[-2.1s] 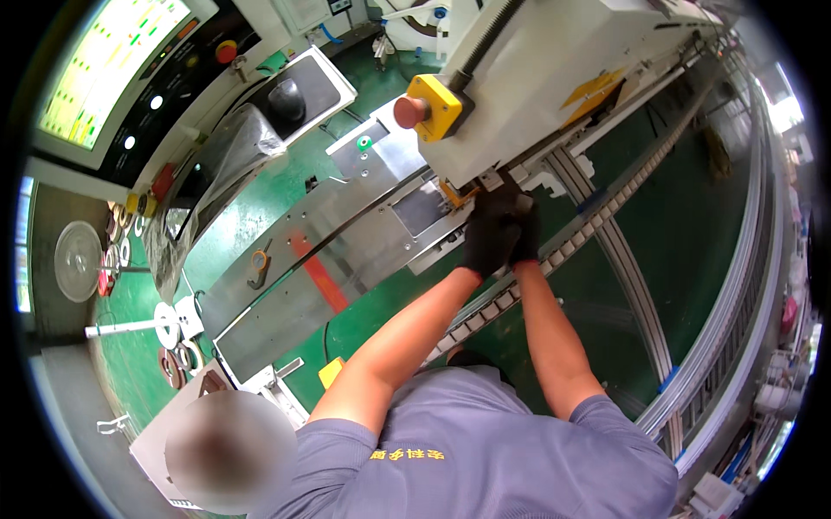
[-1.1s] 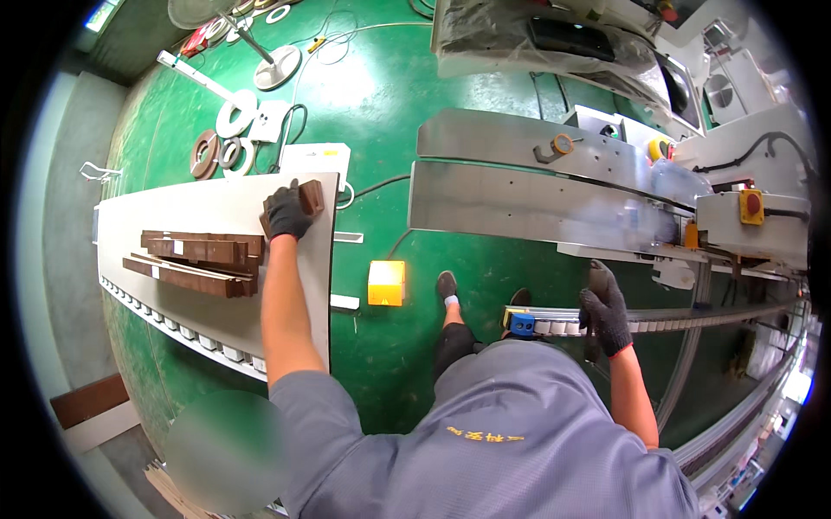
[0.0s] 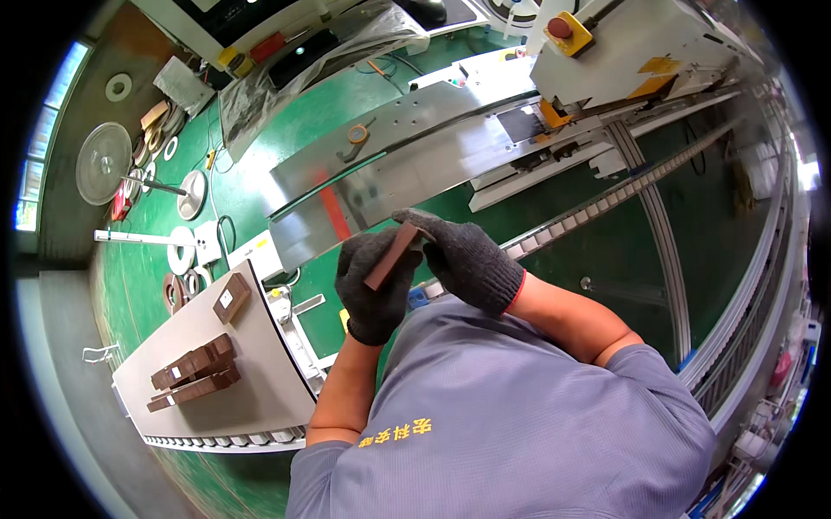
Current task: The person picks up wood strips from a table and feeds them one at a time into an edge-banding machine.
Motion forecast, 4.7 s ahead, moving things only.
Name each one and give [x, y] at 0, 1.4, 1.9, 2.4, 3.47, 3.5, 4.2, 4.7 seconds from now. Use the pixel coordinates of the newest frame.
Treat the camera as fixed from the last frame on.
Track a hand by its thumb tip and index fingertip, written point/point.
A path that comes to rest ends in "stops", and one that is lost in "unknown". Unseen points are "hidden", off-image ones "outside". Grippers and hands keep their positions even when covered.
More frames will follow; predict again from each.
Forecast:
short brown wood block: [392, 257] [526, 130] [584, 124] hidden hidden hidden hidden hidden
short brown wood block: [231, 297] [231, 297] [231, 297] [231, 297] [324, 260] [329, 254] [444, 258] [495, 181]
small flat sanding pad: [423, 230] [556, 200] [603, 217] [605, 242] [360, 230] [362, 232] [455, 226] [542, 175]
left hand: [419, 257]/[405, 238] [518, 171]/[497, 153] [570, 150]/[554, 130] [589, 155]/[592, 137] [345, 265]/[314, 243] [356, 260]/[328, 239] [460, 261]/[457, 244] [483, 179]/[473, 145]
right hand: [432, 252]/[403, 213] [546, 210]/[544, 197] [594, 227]/[592, 214] [591, 256]/[588, 252] [385, 261]/[353, 221] [382, 260]/[350, 220] [464, 254]/[446, 210] [526, 186]/[543, 154]

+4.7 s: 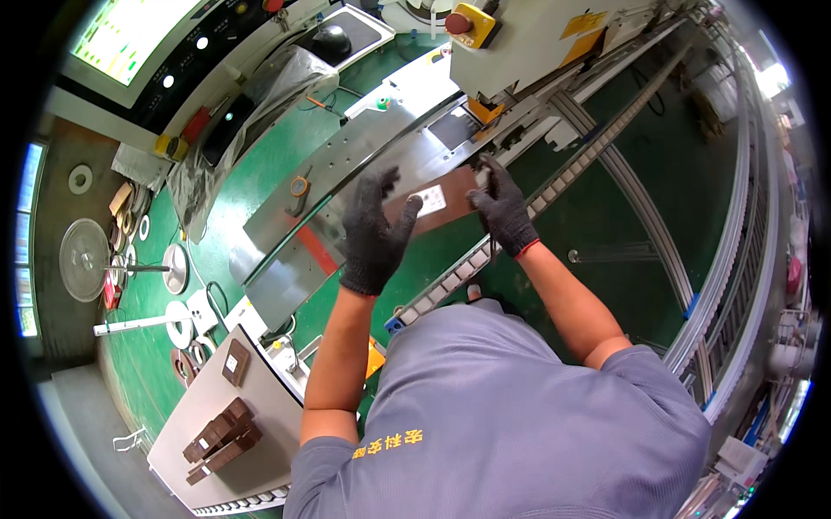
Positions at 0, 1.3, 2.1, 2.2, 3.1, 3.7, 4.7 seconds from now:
short brown wood block: [434, 201] [521, 118] hidden hidden hidden hidden hidden
short brown wood block: [235, 362] [235, 362] [237, 364] [238, 366] [303, 341] [366, 327] [456, 149]
small flat sanding pad: [484, 178] [537, 138] [482, 187] [439, 224] [342, 299] [396, 288] [492, 181]
left hand: [420, 205]/[401, 175] [533, 147]/[529, 130] [254, 352]/[234, 340] [256, 355]/[236, 342] [344, 318]/[320, 314] [395, 311]/[371, 300] [460, 203]/[445, 187]
right hand: [472, 194]/[481, 156] [521, 141]/[532, 131] [479, 186]/[473, 191] [438, 227]/[433, 228] [358, 312]/[314, 289] [409, 305]/[374, 279] [464, 177]/[485, 160]

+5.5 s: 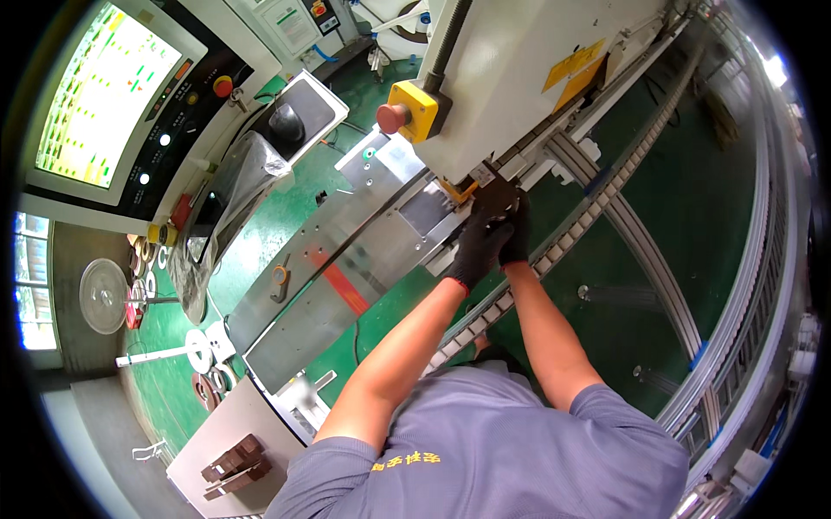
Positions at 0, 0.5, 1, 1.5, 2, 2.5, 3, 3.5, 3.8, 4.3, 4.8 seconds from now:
short brown wood block: [491, 188] [538, 144] hidden hidden hidden hidden hidden hidden hidden hidden hidden
long brown wood strip: [238, 481] [238, 481] [232, 485] [266, 498] outside outside outside outside outside [300, 474] [277, 442]
small flat sanding pad: hidden hidden hidden hidden [288, 478] outside outside [279, 509] [267, 486] hidden hidden
left hand: [508, 230]/[502, 211] [452, 258]/[447, 244] [253, 457]/[270, 480] [314, 464]/[316, 468] outside outside outside [296, 514]/outside [298, 509]/outside [318, 470]/[309, 449] [306, 394]/[328, 383]
right hand: [516, 201]/[513, 186] [576, 163]/[569, 154] [414, 311]/[408, 287] [345, 358]/[332, 346] [304, 477]/[278, 482] outside outside [302, 510]/outside [291, 513]/[246, 481] [376, 400]/[341, 374] [533, 346]/[524, 314]

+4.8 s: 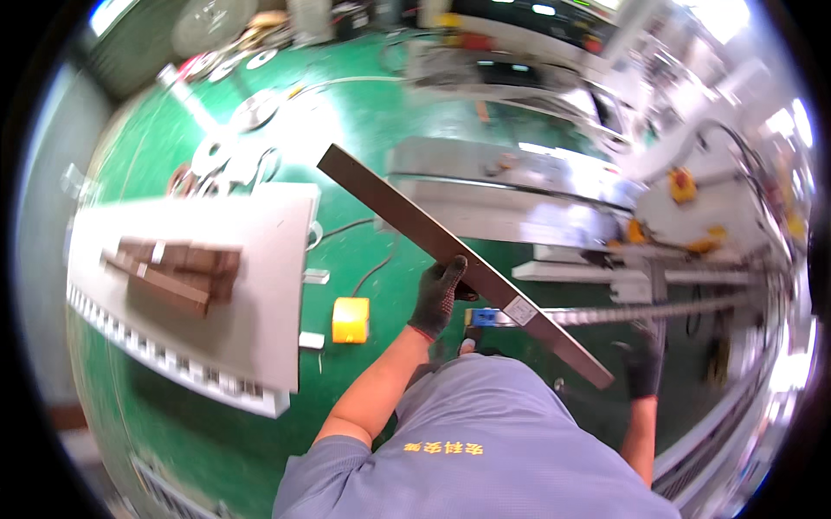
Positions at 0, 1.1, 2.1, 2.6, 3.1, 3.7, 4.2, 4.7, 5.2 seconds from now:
long brown wood strip: [465, 265] [642, 283] [661, 290] [665, 290] [675, 295] [697, 296] hidden hidden hidden
long brown wood strip: [156, 280] [156, 280] [156, 280] [156, 280] [156, 280] [156, 280] [189, 301] [234, 409] outside
left hand: [458, 256]/[470, 266] [605, 280]/[590, 248] [615, 283]/[604, 251] [627, 284]/[616, 250] [647, 275]/[650, 253] [210, 319]/[215, 338] [264, 321]/[266, 315] [323, 437]/[316, 439] [378, 493]/outside
right hand: [621, 352]/[636, 324] [590, 350]/[599, 348] [606, 347]/[612, 345] [613, 348]/[618, 338] [648, 334]/[656, 323] [595, 324]/[597, 303] [527, 294]/[518, 273] [459, 299]/[429, 289] [358, 484]/[295, 502]

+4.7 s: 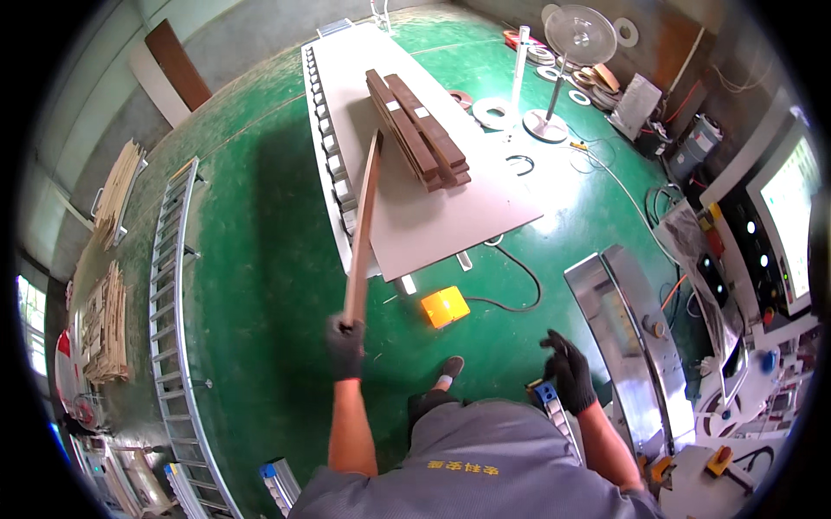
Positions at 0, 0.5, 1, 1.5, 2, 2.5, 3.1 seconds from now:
long brown wood strip: [364, 227] [578, 457] [656, 433] [588, 353] [579, 356] [612, 472] [612, 492]
small flat sanding pad: hidden [462, 332] [503, 326] [597, 352] [558, 452] [531, 498] [602, 463]
left hand: [357, 321]/[351, 316] [465, 345]/[442, 345] [507, 347]/[498, 339] [433, 250]/[424, 227] [545, 309]/[549, 313] [598, 456]/[612, 433] [613, 457]/[633, 431]
right hand: [557, 358]/[550, 333] [441, 334]/[437, 273] [483, 334]/[489, 273] [556, 393]/[585, 329] outside/[659, 516] [519, 497]/[551, 491] [596, 462]/[617, 459]

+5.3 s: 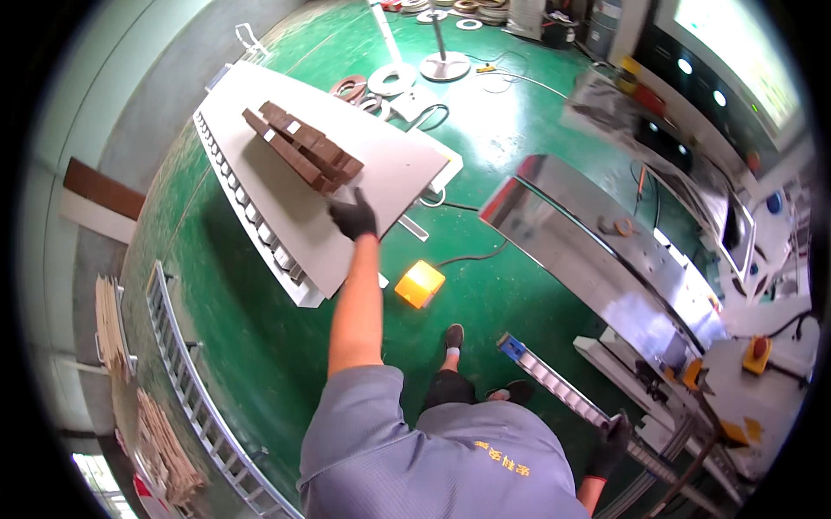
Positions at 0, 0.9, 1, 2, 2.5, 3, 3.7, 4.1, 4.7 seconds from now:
long brown wood strip: [286, 152] [310, 243] [311, 258] [283, 380] [427, 308] [570, 328] [628, 417] [644, 417] [652, 434]
small flat sanding pad: hidden hidden hidden [323, 345] hidden hidden [594, 441] [632, 405] hidden
left hand: [364, 188]/[336, 195] [372, 302]/[368, 307] [386, 322]/[380, 325] [323, 358]/[275, 354] [325, 261]/[335, 254] [566, 301]/[569, 299] [633, 380]/[650, 346] [645, 392]/[656, 353] [649, 401]/[663, 369]
right hand: [608, 427]/[621, 415] [538, 326]/[539, 307] [530, 316]/[530, 297] [324, 352]/[268, 315] [530, 345]/[520, 304] [635, 440]/[668, 421] [581, 440]/[614, 435] [626, 402]/[640, 396] [644, 410]/[644, 414]

